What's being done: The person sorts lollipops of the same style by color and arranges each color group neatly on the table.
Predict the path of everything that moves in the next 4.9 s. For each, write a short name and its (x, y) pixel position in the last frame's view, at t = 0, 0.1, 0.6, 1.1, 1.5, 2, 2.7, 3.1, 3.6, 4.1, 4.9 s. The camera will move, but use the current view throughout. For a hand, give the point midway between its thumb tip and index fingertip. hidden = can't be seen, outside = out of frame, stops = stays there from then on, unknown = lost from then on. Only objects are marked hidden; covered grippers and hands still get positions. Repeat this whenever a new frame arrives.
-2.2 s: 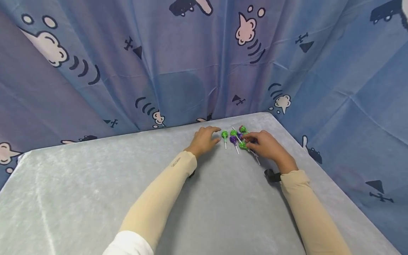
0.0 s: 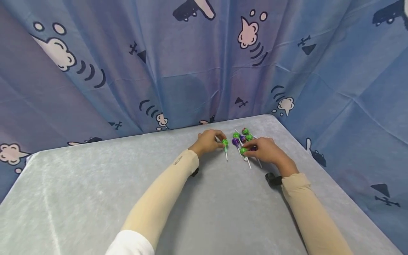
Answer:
green lollipop: (226, 146) (223, 146) (209, 150) (173, 153) (146, 160) (143, 166) (150, 168) (152, 168) stops
green lollipop: (244, 153) (244, 153) (244, 153) (244, 154) (244, 154) (244, 153) (244, 153) (238, 151) (217, 152) (196, 155) (176, 162)
left hand: (233, 143) (231, 143) (216, 146) (181, 149) (155, 155) (151, 161) (158, 163) (161, 163) stops
right hand: (250, 151) (250, 150) (250, 151) (249, 152) (250, 151) (249, 150) (249, 149) (245, 148) (223, 148) (202, 151) (182, 158)

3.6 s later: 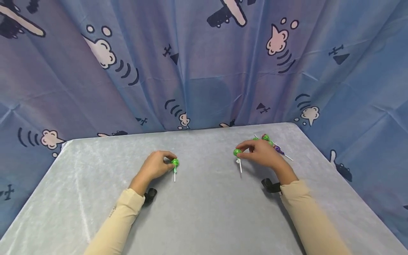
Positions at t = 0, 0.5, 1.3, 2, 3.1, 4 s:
green lollipop: (238, 155) (216, 156) (197, 162) (188, 164) (186, 165) (185, 165)
right hand: (243, 152) (223, 153) (203, 158) (194, 161) stops

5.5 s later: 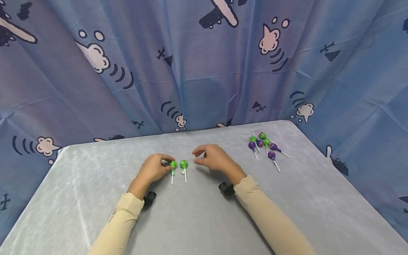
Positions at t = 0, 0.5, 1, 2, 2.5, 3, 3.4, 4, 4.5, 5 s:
right hand: (200, 158) (220, 150) (248, 137) (271, 137) stops

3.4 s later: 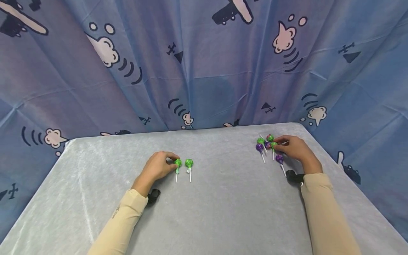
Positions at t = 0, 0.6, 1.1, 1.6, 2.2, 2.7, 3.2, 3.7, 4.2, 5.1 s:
green lollipop: (273, 147) (274, 147) (274, 147) (275, 146) (276, 141) (270, 141) (258, 143) (248, 144) (227, 147) (212, 158)
right hand: (280, 144) (279, 144) (280, 145) (281, 142) (282, 138) (276, 138) (264, 140) (254, 140) (232, 144) (218, 155)

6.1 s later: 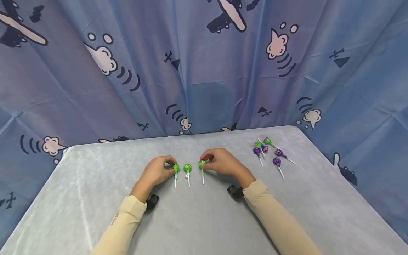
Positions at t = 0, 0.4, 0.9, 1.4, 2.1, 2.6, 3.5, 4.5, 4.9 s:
right hand: (207, 164) (207, 165) (207, 166) (207, 166) (206, 167) (205, 167) (205, 167) (222, 152) (242, 143)

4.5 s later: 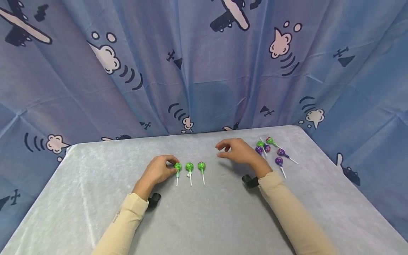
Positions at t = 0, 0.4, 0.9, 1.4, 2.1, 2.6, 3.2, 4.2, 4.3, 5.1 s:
right hand: (224, 151) (244, 142) (263, 137) (279, 139) (275, 140) (275, 140) (276, 139) (273, 139) (273, 139) (275, 136)

